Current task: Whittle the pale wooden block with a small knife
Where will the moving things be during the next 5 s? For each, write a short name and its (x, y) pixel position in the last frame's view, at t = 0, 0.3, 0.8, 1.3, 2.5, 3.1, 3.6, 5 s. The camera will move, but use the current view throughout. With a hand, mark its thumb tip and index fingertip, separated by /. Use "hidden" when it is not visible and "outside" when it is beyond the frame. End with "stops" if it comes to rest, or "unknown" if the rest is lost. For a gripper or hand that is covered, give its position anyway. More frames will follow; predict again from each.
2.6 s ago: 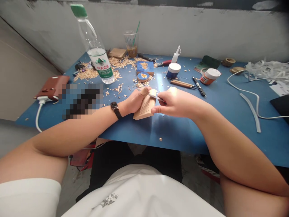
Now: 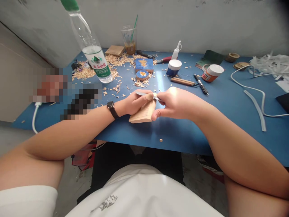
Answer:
left hand: (158, 94)/(146, 104) (156, 90)/(145, 101) (155, 90)/(145, 102) (155, 96)/(142, 103) (153, 97)/(147, 101) (152, 88)/(140, 100) (155, 96)/(148, 102) (152, 87)/(141, 99)
right hand: (143, 117)/(164, 109) (141, 112)/(162, 108) (146, 109)/(163, 107) (148, 112)/(163, 108) (143, 116)/(160, 104) (139, 109)/(164, 102) (142, 112)/(163, 104) (142, 105)/(160, 101)

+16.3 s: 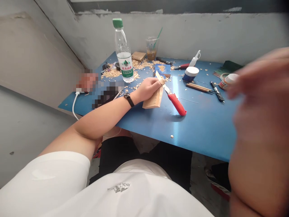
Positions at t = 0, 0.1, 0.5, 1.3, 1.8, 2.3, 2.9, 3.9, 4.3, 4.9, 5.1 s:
pale wooden block: (154, 96) (154, 96) (156, 96) (161, 95) (161, 94) (158, 94) (161, 95) (157, 95) (161, 97) stops
red-handled utility knife: (170, 94) (170, 95) (168, 92) (170, 94) (169, 97) (166, 95) (167, 97) (170, 90) (170, 96) (175, 91) (172, 97)
left hand: (169, 78)/(154, 88) (169, 77)/(153, 88) (170, 94)/(157, 88) (168, 89)/(168, 86) (168, 88)/(166, 86) (165, 89)/(163, 86) (166, 93)/(166, 88) (166, 78)/(160, 85) (171, 89)/(167, 91) (170, 83)/(165, 89) (170, 89)/(166, 90)

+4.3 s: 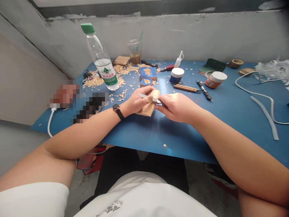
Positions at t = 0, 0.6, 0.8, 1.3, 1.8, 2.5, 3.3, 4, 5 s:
red-handled utility knife: (158, 101) (163, 95) (161, 102) (160, 100) (160, 102) (163, 95) (159, 99) (160, 102) (160, 102)
left hand: (157, 96)/(154, 96) (155, 90)/(153, 94) (156, 97)/(153, 95) (157, 97)/(155, 95) (154, 97)/(155, 95) (153, 89)/(151, 93) (155, 97)/(153, 92) (157, 100)/(155, 97) (157, 99)/(155, 98)
right hand: (153, 106)/(157, 106) (151, 103)/(163, 101) (153, 105)/(160, 106) (152, 103)/(160, 107) (152, 106)/(161, 109) (150, 101)/(164, 105) (153, 102)/(161, 106) (152, 108)/(162, 110) (154, 108)/(164, 109)

